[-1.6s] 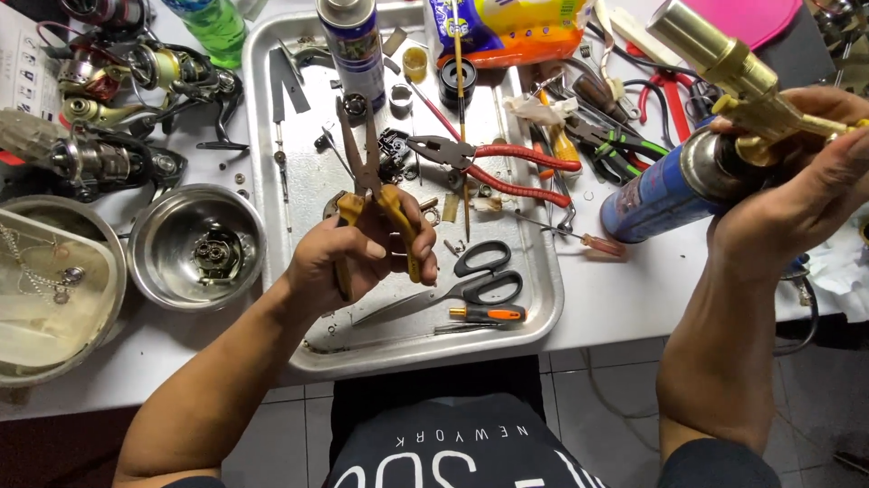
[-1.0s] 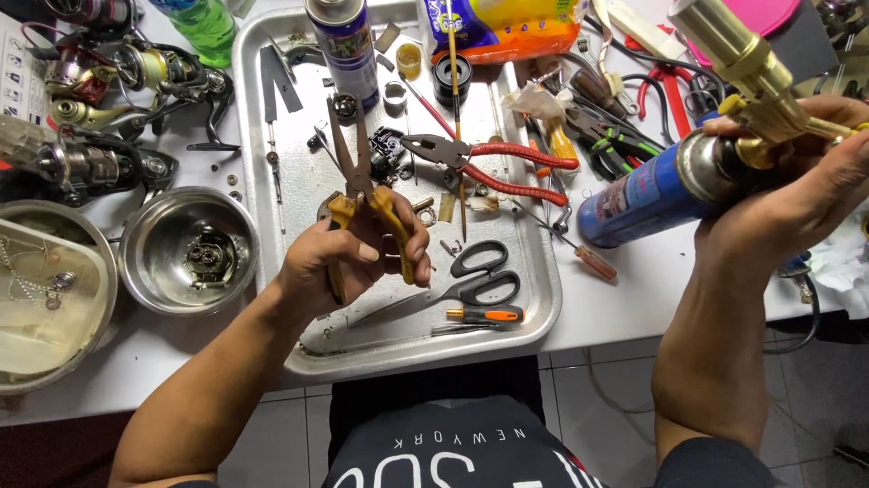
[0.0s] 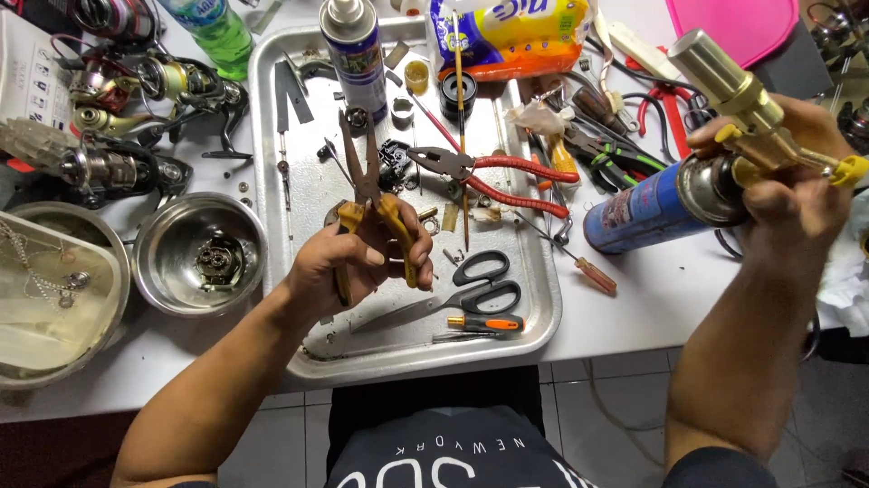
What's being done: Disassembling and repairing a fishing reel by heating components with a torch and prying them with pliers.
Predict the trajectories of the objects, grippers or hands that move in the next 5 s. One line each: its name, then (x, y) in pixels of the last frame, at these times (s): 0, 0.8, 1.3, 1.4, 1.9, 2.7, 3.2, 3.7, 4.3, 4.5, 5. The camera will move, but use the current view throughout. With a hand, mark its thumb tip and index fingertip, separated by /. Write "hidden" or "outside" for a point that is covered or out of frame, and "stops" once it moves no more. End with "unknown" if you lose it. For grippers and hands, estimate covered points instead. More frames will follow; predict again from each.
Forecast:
yellow-handled long-nose pliers: (369, 207) (473, 138) (496, 117) (498, 119) (499, 120) (496, 130) (501, 125) (494, 120) (491, 110) (487, 105) (482, 106)
blue gas canister with brass torch head: (695, 192) (691, 192) (682, 196) stops
small round metal bearing: (356, 118) (496, 10) outside outside outside (555, 20) (563, 9) (559, 13) outside outside outside
left hand: (377, 262)/(415, 235) (477, 215)/(508, 182) (499, 191)/(529, 158) (501, 192)/(531, 158) (508, 185)/(530, 154) (494, 193)/(526, 156) (499, 185)/(531, 148) (492, 176)/(524, 143) (488, 167)/(521, 129) (487, 163)/(519, 127) (483, 160)/(517, 125)
right hand: (769, 194)/(756, 111) (740, 176)/(694, 134) (729, 182)/(670, 132) (742, 182)/(674, 131) outside/(807, 121) (868, 223)/(817, 152) outside/(815, 131) outside/(801, 128) outside/(801, 128) outside/(801, 127) outside/(797, 128)

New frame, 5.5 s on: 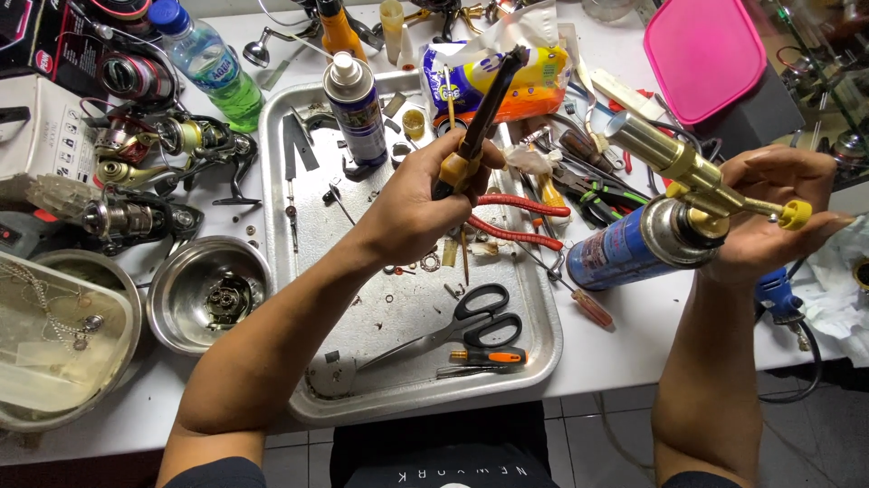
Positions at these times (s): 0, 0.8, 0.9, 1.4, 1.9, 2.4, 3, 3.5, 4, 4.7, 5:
small round metal bearing: (520, 54) (521, 58) (520, 64) (522, 63) (526, 63) (526, 64) (527, 66) (528, 66) stops
right hand: (838, 223)/(763, 165) (827, 224)/(754, 169) stops

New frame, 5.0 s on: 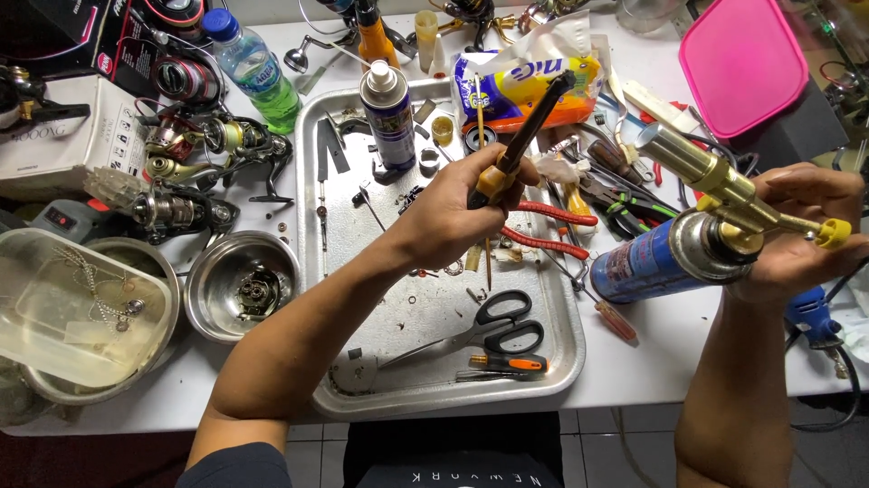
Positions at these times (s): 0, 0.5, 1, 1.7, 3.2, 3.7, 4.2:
right hand: (864, 245)/(785, 186) (863, 248)/(784, 185) (865, 245)/(784, 187) (865, 251)/(783, 189) (866, 251)/(784, 195) (788, 214)/(807, 230) (841, 258)/(801, 224)

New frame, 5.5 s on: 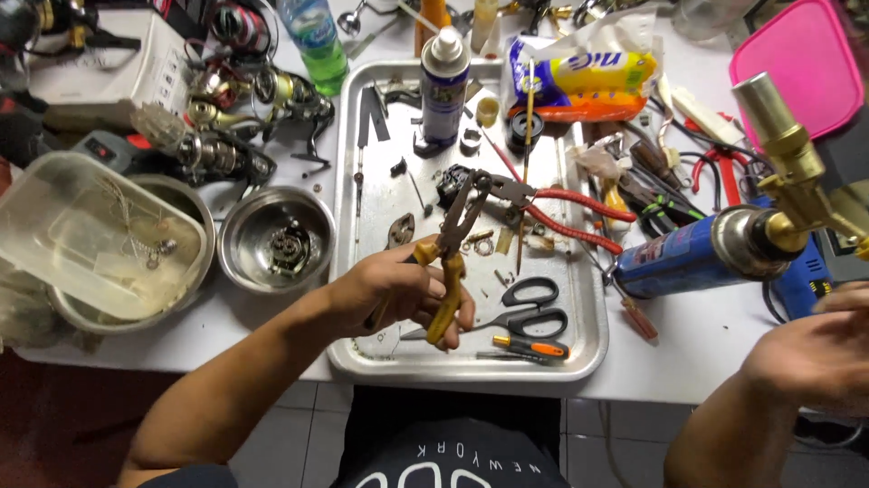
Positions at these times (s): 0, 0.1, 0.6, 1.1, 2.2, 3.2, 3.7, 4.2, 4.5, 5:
yellow-handled long-nose pliers: (445, 252) (428, 265) (381, 322) (412, 292) (366, 262) (371, 262) (384, 269) stops
small screwdriver with translucent red handle: (629, 304) (629, 304) (629, 304) (629, 304) (629, 304) (629, 304) (629, 304) (617, 316) (543, 294) (493, 275)
small round metal bearing: (481, 182) (464, 202) hidden hidden (410, 264) (408, 261) (420, 271) (422, 271) (423, 271) (423, 262)
left hand: (438, 289)/(450, 273) (428, 290)/(427, 282) (379, 239)/(442, 297) (325, 260)/(401, 211) (366, 303)/(335, 205) (376, 312)/(345, 217) (388, 309)/(357, 219) (394, 306)/(363, 221) (395, 301)/(363, 219) (391, 292)/(362, 220)
right hand: (863, 378)/(814, 323) (780, 342)/(755, 330) (419, 314)/(390, 285) (412, 290)/(411, 253) (522, 279)/(529, 256) (524, 262)/(524, 240) (632, 322)/(652, 309) (623, 329)/(627, 316) (557, 311)/(559, 289) (508, 279)/(500, 266)

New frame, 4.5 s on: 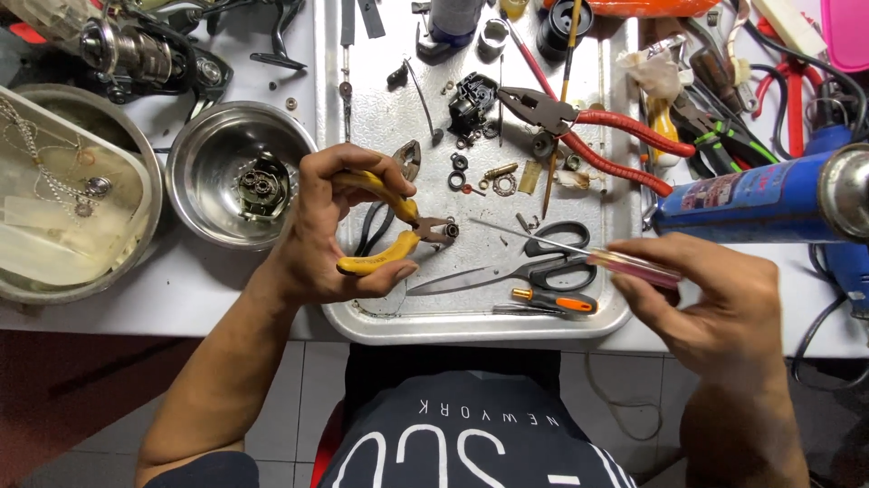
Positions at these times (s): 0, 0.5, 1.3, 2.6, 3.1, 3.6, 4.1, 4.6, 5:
small screwdriver with translucent red handle: (592, 255) (529, 226) (523, 218) (456, 289) (524, 225) (521, 221) (522, 221) (516, 227) (506, 220)
small round metal bearing: (451, 230) (448, 217) (445, 215) (445, 218) (444, 215) stops
left hand: (413, 266)/(371, 160) (405, 253)/(368, 160) (410, 258)/(372, 168) (420, 253)/(380, 167) (412, 251)/(378, 164) (417, 255)/(374, 166) (418, 253)/(371, 160) (419, 253)/(378, 166) (418, 253)/(355, 147)
right hand: (611, 277)/(614, 249) (551, 236)/(542, 220) (536, 233)/(536, 216) (457, 335)/(456, 323) (543, 238)/(546, 220) (535, 232)/(540, 218) (544, 231)/(547, 217) (534, 243)/(536, 226) (515, 238)/(518, 218)

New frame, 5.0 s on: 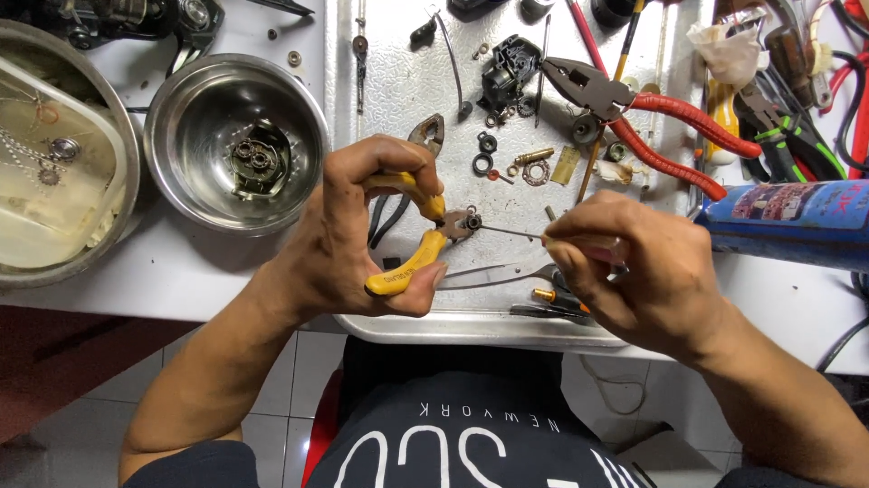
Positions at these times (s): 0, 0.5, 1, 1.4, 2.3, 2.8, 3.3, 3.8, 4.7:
yellow-handled long-nose pliers: (426, 228) (429, 231) (428, 232) (429, 231) (421, 247) (454, 242) (465, 245) (468, 229) (459, 211)
small screwdriver with translucent red handle: (554, 240) (547, 229) (528, 257) (551, 253) (545, 230) (549, 235) (540, 246) (546, 218) (555, 263)
small round metal bearing: (472, 221) (474, 224) (473, 226) (472, 226) (473, 232) (487, 231) (487, 227) hidden hidden
left hand: (439, 259)/(378, 141) (443, 263)/(404, 161) (445, 260)/(410, 162) (446, 258)/(411, 160) (427, 255)/(403, 181) (475, 251)/(457, 196) (492, 252)/(491, 204) (492, 234)/(495, 176) (483, 221)/(485, 155)
right hand: (556, 255)/(561, 231) (531, 249)/(539, 246) (553, 282)/(555, 258) (562, 269)/(569, 245) (542, 243)/(551, 222) (543, 247)/(552, 227) (536, 260)/(545, 237) (551, 222)/(557, 203) (575, 284)/(578, 262)

